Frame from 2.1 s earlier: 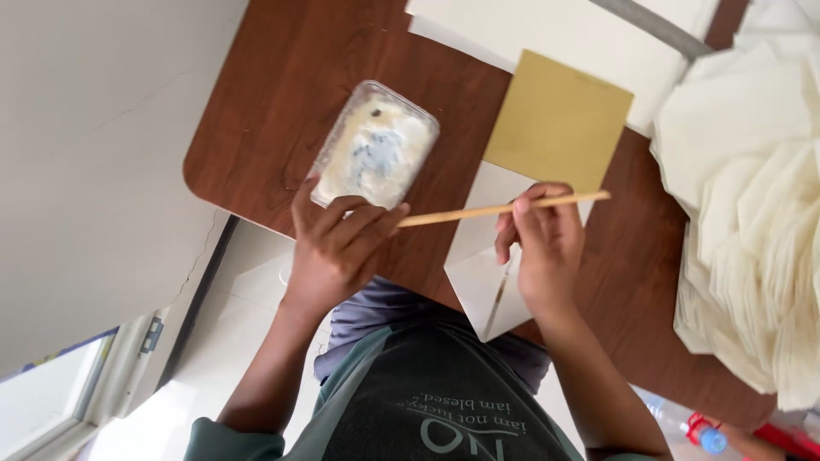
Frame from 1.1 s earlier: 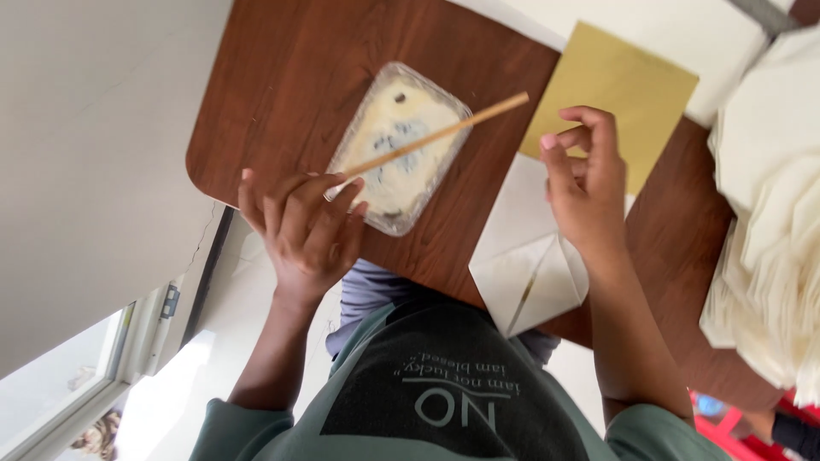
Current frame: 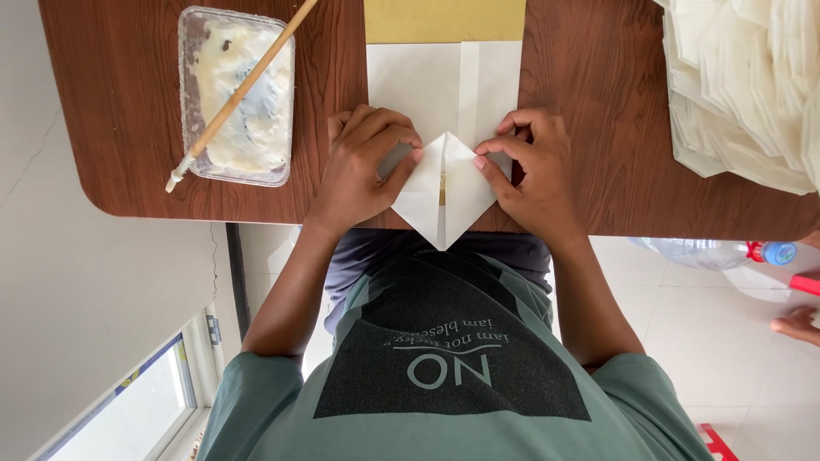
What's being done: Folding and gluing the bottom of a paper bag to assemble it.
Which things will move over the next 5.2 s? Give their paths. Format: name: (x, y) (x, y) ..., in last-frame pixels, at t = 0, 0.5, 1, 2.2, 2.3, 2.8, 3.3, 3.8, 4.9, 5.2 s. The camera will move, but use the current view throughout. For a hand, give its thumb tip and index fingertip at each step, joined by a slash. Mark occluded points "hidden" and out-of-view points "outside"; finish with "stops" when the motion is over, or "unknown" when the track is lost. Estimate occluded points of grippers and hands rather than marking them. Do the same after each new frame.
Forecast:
left hand: (418, 148)/(418, 150) (428, 141)/(422, 140) (400, 163)/(402, 164) (396, 164)/(405, 168) (397, 166)/(407, 170) (398, 183)/(409, 183) (413, 205)/(438, 181) (439, 243)/(443, 194) (454, 247)/(443, 186) (460, 235)/(445, 182)
right hand: (475, 155)/(478, 156) (477, 153)/(478, 153) (483, 152)/(472, 154) (442, 192)/(439, 194) (442, 192)/(441, 195) (443, 211)/(441, 207) (458, 196)/(451, 167) (447, 228)/(444, 193) (452, 218)/(444, 189) (452, 212)/(447, 188)

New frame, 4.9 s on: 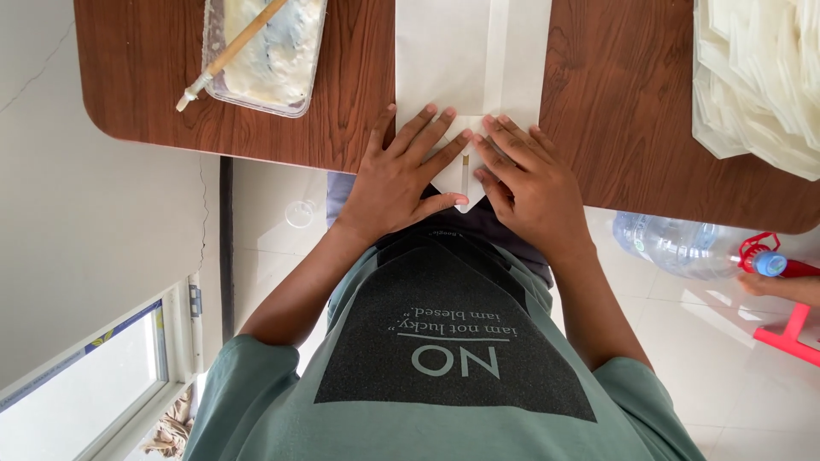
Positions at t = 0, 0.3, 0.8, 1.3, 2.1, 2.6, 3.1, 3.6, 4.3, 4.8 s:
wooden-handled glue brush: (254, 28) (254, 28) (265, 18) (347, 39) (401, 80) (377, 84) (382, 93) (416, 97) (417, 79) (429, 60)
white paper bag with yellow card insert: (469, 87) (468, 87) (467, 79) (448, 49) stops
left hand: (473, 198)/(469, 134) (481, 187)/(470, 132) (292, 61)/(285, 35) (243, 39)/(245, 23) (329, 95)/(195, 24) (339, 103)/(189, 40) (340, 103)/(188, 38) (335, 100)/(185, 35) (333, 98)/(174, 39) (332, 102)/(166, 38)
right hand: (474, 168)/(470, 136) (475, 162)/(473, 135) (500, 80)/(493, 81) (331, 67)/(338, 12) (337, 52)/(349, 44) (305, 56)/(313, 47) (299, 65)/(310, 58) (328, 76)/(343, 67) (330, 60)/(340, 59) (334, 39)/(339, 46)

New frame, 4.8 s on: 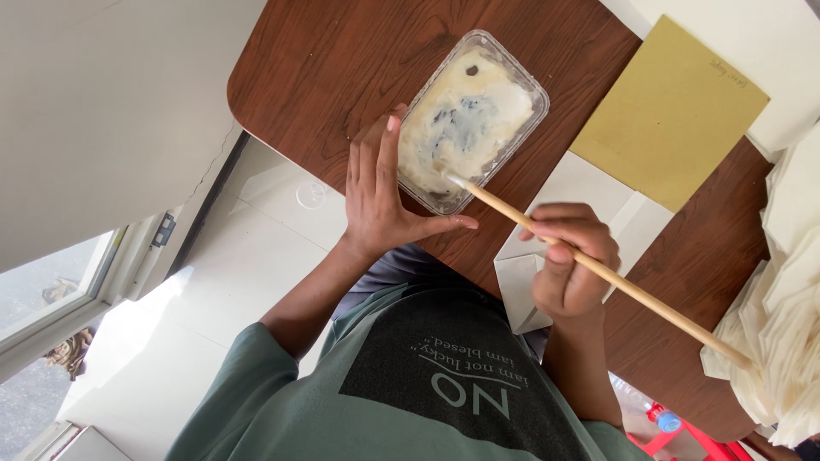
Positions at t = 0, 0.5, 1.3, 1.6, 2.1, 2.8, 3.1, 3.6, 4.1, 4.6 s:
wooden-handled glue brush: (596, 266) (647, 221) (681, 287) (677, 292) (702, 309) (680, 415) (628, 424) outside (648, 459) (652, 455)
white paper bag with yellow card insert: (583, 230) (583, 230) (578, 256) (582, 255) (607, 255) (597, 231) (599, 239) stops
left hand: (480, 226)/(390, 125) (473, 200)/(415, 147) (564, 272)/(566, 210) (578, 244)/(559, 178) (569, 223)/(607, 193) (546, 296)/(580, 267) (545, 324)/(582, 271) (534, 328)/(578, 267) stops
right hand: (559, 246)/(541, 227) (666, 214)/(636, 217) (719, 295)/(696, 287) (710, 295)/(686, 291) (736, 316)/(719, 310) (665, 397)/(645, 374) (615, 402)/(607, 378) (620, 429)/(604, 401) (624, 421)/(609, 395) (622, 412)/(609, 386)

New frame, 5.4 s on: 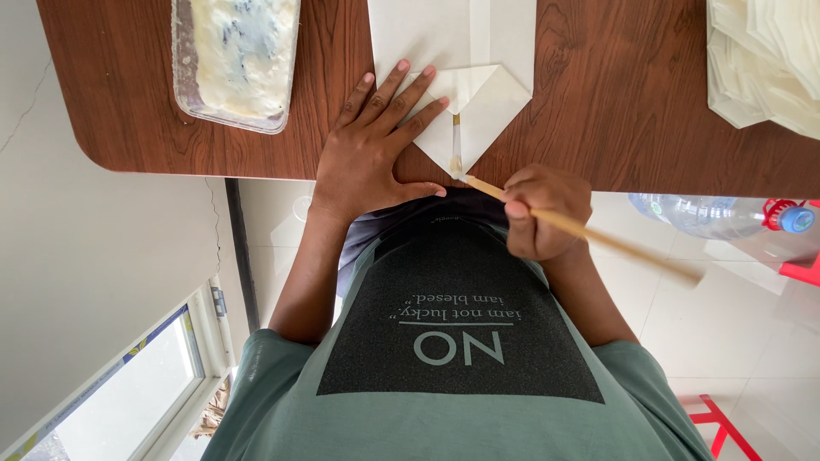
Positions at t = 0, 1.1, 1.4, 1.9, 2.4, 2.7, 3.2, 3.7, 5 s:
wooden-handled glue brush: (574, 227) (619, 224) (618, 217) (628, 213) (570, 267) (577, 253) (636, 195) (636, 234) (632, 181)
right hand: (516, 201)/(513, 205) (564, 209)/(553, 206) (587, 182)/(557, 204) (581, 189)/(562, 189) (531, 245)/(523, 229) (542, 226)/(535, 207) (593, 177)/(570, 178) (607, 219)/(581, 208) (574, 177)/(548, 171)

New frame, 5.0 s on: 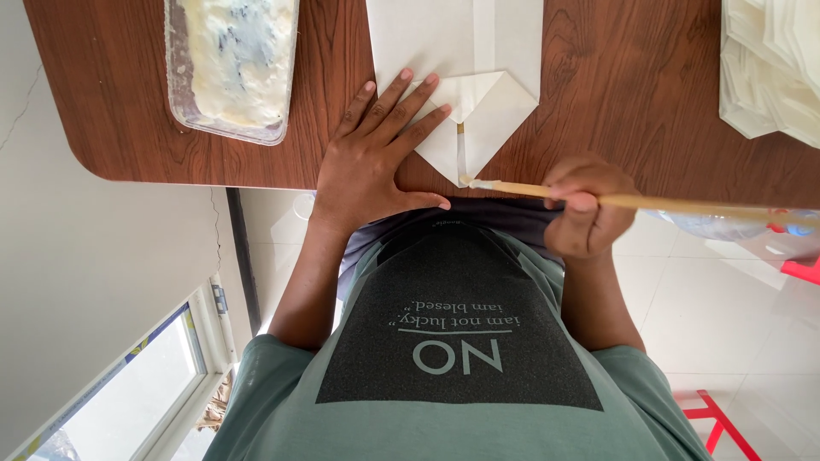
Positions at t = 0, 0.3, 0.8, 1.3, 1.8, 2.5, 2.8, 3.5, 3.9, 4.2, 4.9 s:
wooden-handled glue brush: (641, 202) (633, 226) (636, 250) (580, 259) (559, 245) (634, 194) (462, 149) (247, 40) (237, 24) (231, 39) (231, 39)
white paper bag with yellow card insert: (456, 67) (457, 64) (456, 63) (458, 63) (456, 64) (457, 64) (447, 48) stops
left hand: (460, 204)/(448, 105) (460, 203)/(448, 105) (459, 203)/(448, 106) (460, 203)/(449, 106) (460, 204)/(450, 107) (466, 237)/(448, 109) (351, 168)/(355, 168) (153, 105)/(160, 94) (159, 79)/(155, 78) (276, 149)/(267, 134) (446, 185)/(441, 103)
right hand: (581, 197)/(553, 187) (570, 209)/(552, 197) (609, 221)/(594, 203) (542, 237)/(535, 216) (514, 222)/(508, 211) (583, 188)/(567, 171) (421, 164)/(430, 154) outside outside (396, 20)/(396, 2) (470, 177)/(477, 181)

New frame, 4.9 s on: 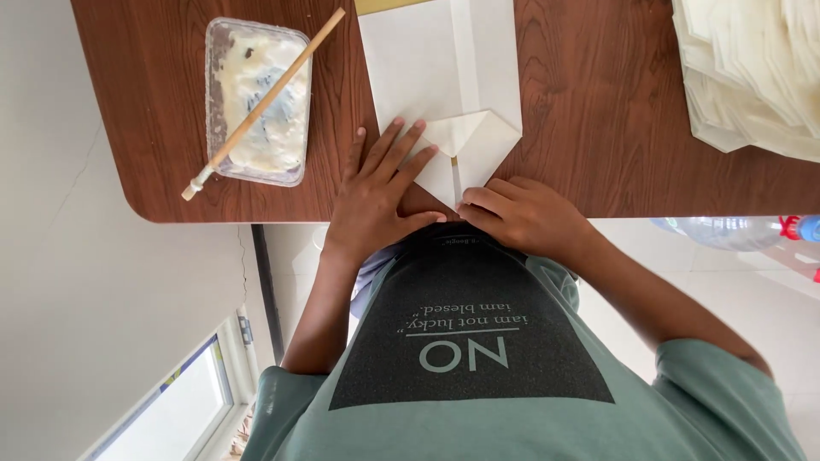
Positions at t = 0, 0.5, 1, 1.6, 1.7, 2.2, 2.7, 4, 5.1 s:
white paper bag with yellow card insert: (443, 96) (445, 97) (443, 96) (446, 105) (446, 109) stops
left hand: (448, 216)/(438, 147) (451, 207)/(435, 159) (432, 184)/(427, 186) (432, 194)/(437, 192) (430, 200)/(438, 192) (436, 203)/(435, 197) (434, 196)/(433, 193) (458, 214)/(459, 180) (435, 177)/(426, 180)
right hand: (467, 208)/(473, 212) (460, 183)/(464, 176) (483, 183)/(483, 170) (481, 189)/(477, 196) (483, 195)/(475, 200) (482, 195)/(477, 200) (479, 189)/(476, 182) (490, 186)/(495, 188) (470, 168)/(483, 171)

